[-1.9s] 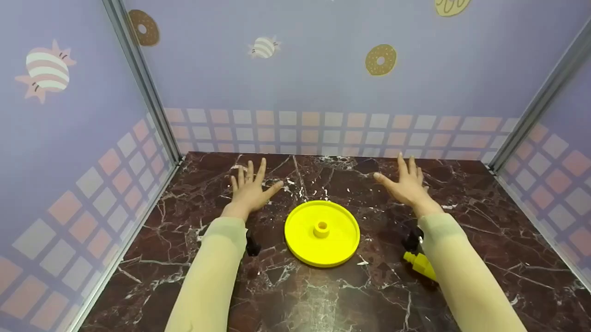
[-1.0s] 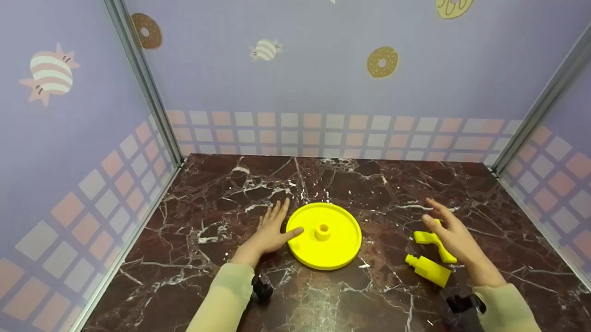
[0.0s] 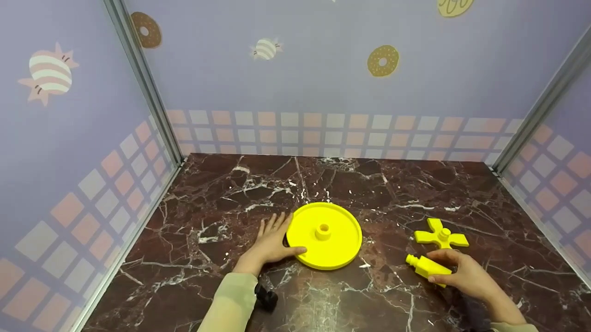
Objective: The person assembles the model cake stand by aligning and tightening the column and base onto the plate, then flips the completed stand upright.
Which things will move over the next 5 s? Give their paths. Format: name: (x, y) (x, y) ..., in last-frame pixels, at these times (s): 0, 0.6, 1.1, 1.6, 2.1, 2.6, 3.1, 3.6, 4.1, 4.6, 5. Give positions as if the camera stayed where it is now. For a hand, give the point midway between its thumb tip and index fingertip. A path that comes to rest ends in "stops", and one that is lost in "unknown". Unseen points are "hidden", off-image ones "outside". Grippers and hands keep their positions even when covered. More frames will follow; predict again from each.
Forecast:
yellow column: (429, 268) (431, 265) (420, 252) (393, 235) (368, 217) (342, 209) (328, 211) (326, 218) stops
right hand: (422, 263) (425, 263) (415, 250) (390, 231) (366, 213) (341, 203) (325, 205) (324, 210) (323, 212) (322, 215) (324, 208)

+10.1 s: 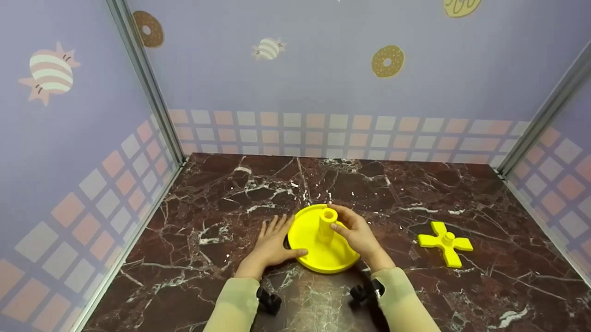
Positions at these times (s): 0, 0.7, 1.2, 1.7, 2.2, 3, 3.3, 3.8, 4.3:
right hand: (325, 211) (326, 212) (326, 210) (325, 211) (325, 211) (326, 212) (326, 212) (328, 211) (371, 212)

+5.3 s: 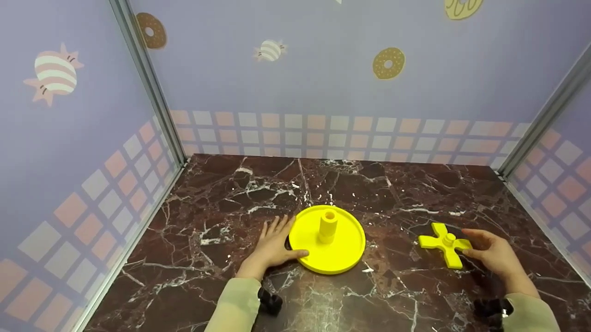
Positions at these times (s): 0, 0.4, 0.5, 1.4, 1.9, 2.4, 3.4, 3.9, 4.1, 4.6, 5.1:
yellow cross-shaped base: (447, 243) (447, 244) (445, 244) (430, 228) (406, 218) (389, 224) (344, 204) (333, 207) (332, 207) stops
right hand: (457, 236) (456, 242) (455, 242) (440, 228) (423, 213) (405, 206) (360, 196) (349, 198) (347, 199) (346, 203) (347, 208)

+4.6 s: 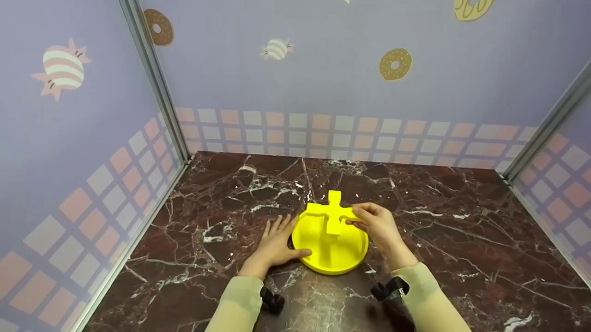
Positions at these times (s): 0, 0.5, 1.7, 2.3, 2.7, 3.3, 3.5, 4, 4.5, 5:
right hand: (349, 203) (351, 209) (353, 193) (353, 201) (354, 210) (350, 221) (349, 223) (358, 205) (350, 201) (353, 208)

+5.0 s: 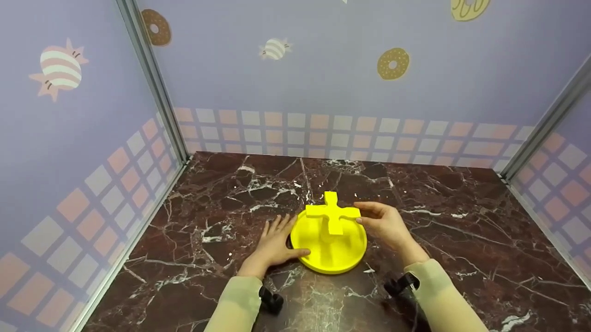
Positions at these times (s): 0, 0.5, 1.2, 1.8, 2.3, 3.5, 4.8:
right hand: (352, 208) (349, 219) (347, 221) (352, 199) (350, 204) (346, 222) (348, 198)

